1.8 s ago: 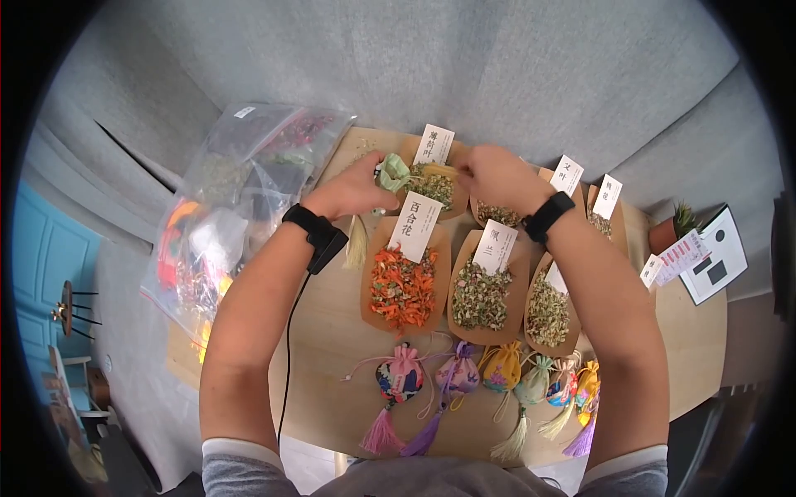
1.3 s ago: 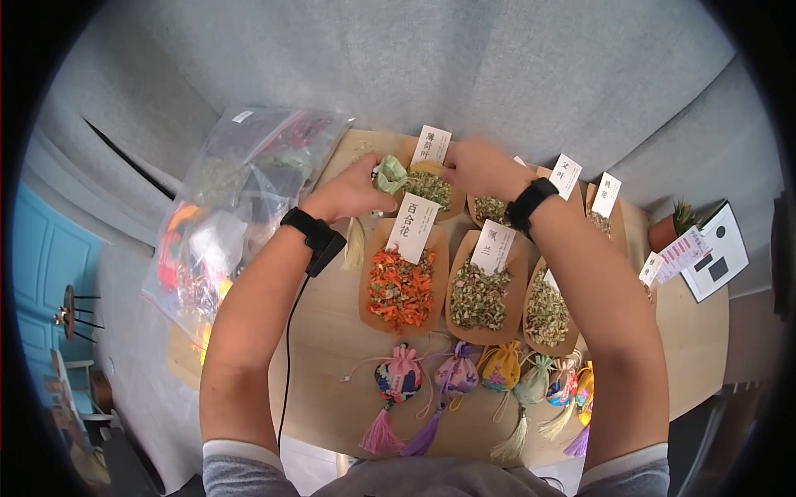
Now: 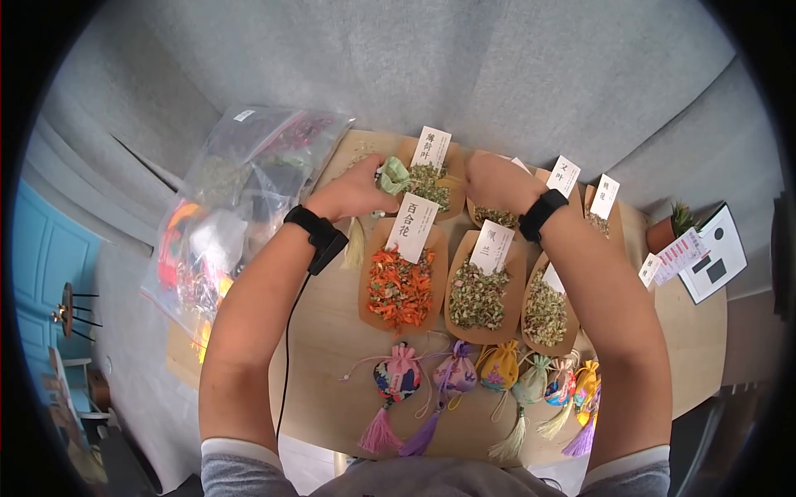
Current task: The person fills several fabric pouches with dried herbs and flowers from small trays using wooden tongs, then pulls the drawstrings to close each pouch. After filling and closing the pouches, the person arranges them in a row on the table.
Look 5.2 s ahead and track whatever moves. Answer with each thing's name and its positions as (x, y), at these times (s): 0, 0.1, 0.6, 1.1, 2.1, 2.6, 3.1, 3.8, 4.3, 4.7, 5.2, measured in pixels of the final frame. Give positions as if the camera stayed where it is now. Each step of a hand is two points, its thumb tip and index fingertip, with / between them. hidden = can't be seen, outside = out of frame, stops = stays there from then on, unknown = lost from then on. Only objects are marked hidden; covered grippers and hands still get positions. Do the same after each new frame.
wooden tongs: (463, 185) (458, 192) (454, 184) (460, 167) (452, 164) (443, 173) (458, 194) (437, 189) (436, 172) (437, 177) (444, 190)
right hand: (465, 183)/(477, 184) (462, 193)/(472, 194) (465, 191)/(470, 190) (463, 171)/(470, 172) (460, 171)/(465, 171) (455, 180)/(459, 176) (469, 194)/(473, 195) (454, 194)/(453, 193) (445, 175)/(451, 175) (446, 179)/(449, 178) (464, 195)/(464, 193)

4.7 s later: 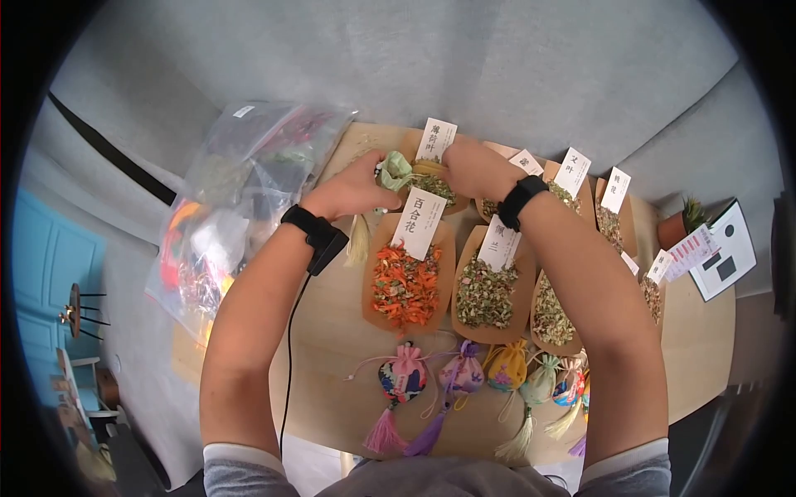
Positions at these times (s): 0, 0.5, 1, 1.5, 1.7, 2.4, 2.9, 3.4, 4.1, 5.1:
wooden tongs: (443, 170) (450, 184) (461, 160) (469, 173) (459, 182) (459, 161) (463, 194) (468, 183) (452, 182) (453, 175)
right hand: (453, 172)/(456, 171) (471, 189)/(471, 187) (465, 169)/(469, 166) (479, 179)/(486, 182) (467, 187)/(479, 191) (467, 169)/(469, 167) (485, 201)/(489, 200) (482, 183)/(484, 181) (471, 185)/(472, 182) (461, 167)/(466, 168)

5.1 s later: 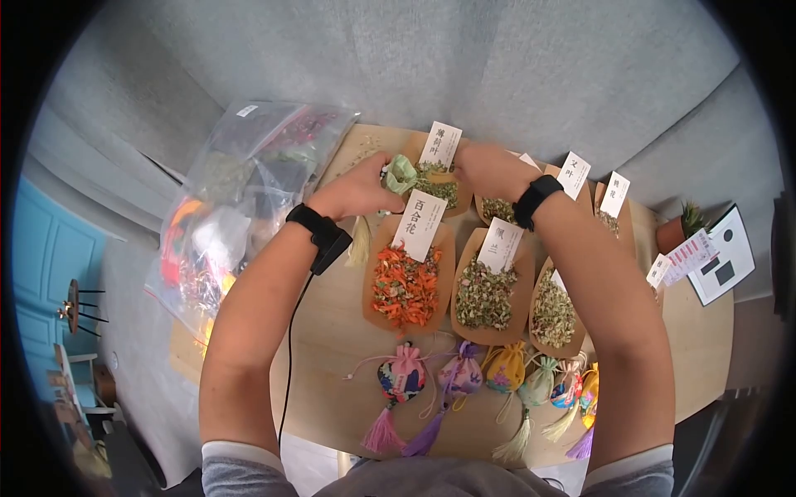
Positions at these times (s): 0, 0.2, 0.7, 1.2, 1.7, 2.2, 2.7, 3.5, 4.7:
wooden tongs: (454, 178) (446, 186) (452, 181) (442, 159) (457, 197) (465, 171) (457, 168) (460, 173) (441, 189)
right hand: (462, 169)/(467, 171) (453, 182)/(461, 184) (468, 182)/(470, 179) (449, 160)/(457, 159) (468, 197)/(477, 199) (479, 173)/(485, 172) (464, 166)/(472, 165) (468, 175)/(474, 174) (453, 190)/(456, 189)

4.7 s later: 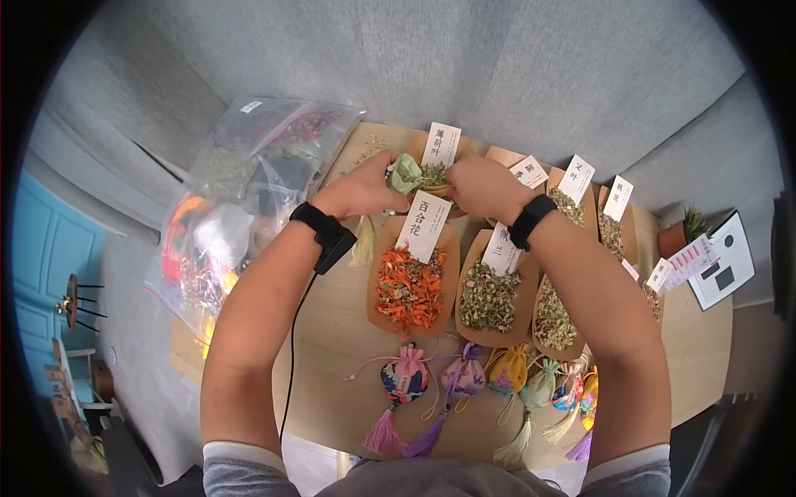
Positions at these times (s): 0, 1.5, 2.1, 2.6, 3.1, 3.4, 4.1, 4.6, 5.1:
light green drawstring pouch: (403, 176) (404, 177) (404, 176) (396, 169) (368, 128) (498, 276) (603, 462) (568, 480) (314, 419)
wooden tongs: (446, 190) (463, 184) (461, 189) (438, 146) (419, 121) (631, 213) (680, 443) (647, 459) (682, 383)
left hand: (409, 206)/(406, 166) (411, 208)/(407, 166) (409, 208)/(404, 167) (402, 199)/(392, 155) (415, 136)/(384, 111) (454, 245)/(482, 217) (489, 379)/(482, 444) (535, 466)/(551, 453) (318, 423)/(319, 368)
right hand: (459, 191)/(461, 190) (477, 186)/(484, 187) (476, 189)/(477, 189) (445, 156)/(452, 151) (400, 173)/(415, 126) (548, 265)/(549, 234) (702, 416)/(688, 433) (659, 443)/(643, 457) (688, 381)/(677, 364)

